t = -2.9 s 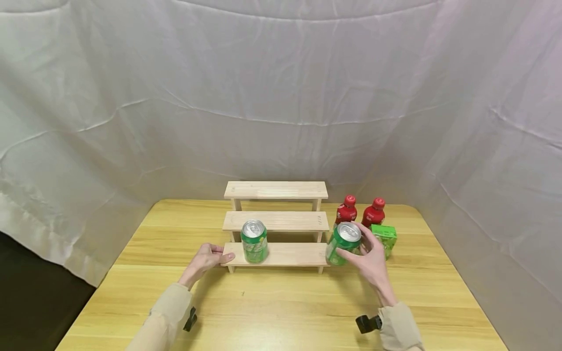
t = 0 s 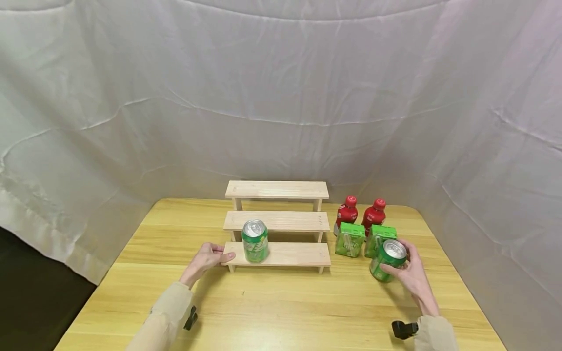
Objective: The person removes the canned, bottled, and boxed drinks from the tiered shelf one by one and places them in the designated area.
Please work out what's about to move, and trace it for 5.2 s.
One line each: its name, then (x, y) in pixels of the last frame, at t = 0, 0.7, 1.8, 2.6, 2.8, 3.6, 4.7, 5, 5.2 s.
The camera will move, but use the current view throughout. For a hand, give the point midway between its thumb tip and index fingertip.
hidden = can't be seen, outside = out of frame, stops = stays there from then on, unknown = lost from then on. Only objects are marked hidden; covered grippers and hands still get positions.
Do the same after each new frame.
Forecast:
green soda can: (256, 241) (256, 241) (256, 241) (254, 240) (254, 240) (256, 241) (294, 241) (312, 243) (325, 244)
right hand: (391, 254) (377, 227) (275, 227) (256, 233) (255, 233) (255, 234) (295, 233) (314, 234) (327, 235)

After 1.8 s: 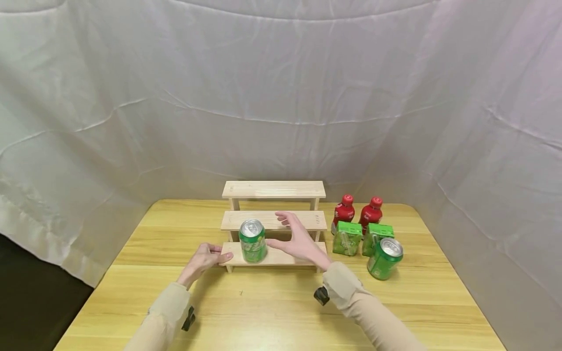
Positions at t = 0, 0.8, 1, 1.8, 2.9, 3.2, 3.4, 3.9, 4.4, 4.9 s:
green soda can: (253, 241) (252, 240) (252, 240) (253, 241) (292, 241) (310, 242) (323, 243) (344, 247) (350, 253) (350, 257)
right hand: (273, 227) (253, 233) (252, 233) (252, 234) (292, 233) (311, 233) (324, 233) (347, 238) (353, 245) (354, 249)

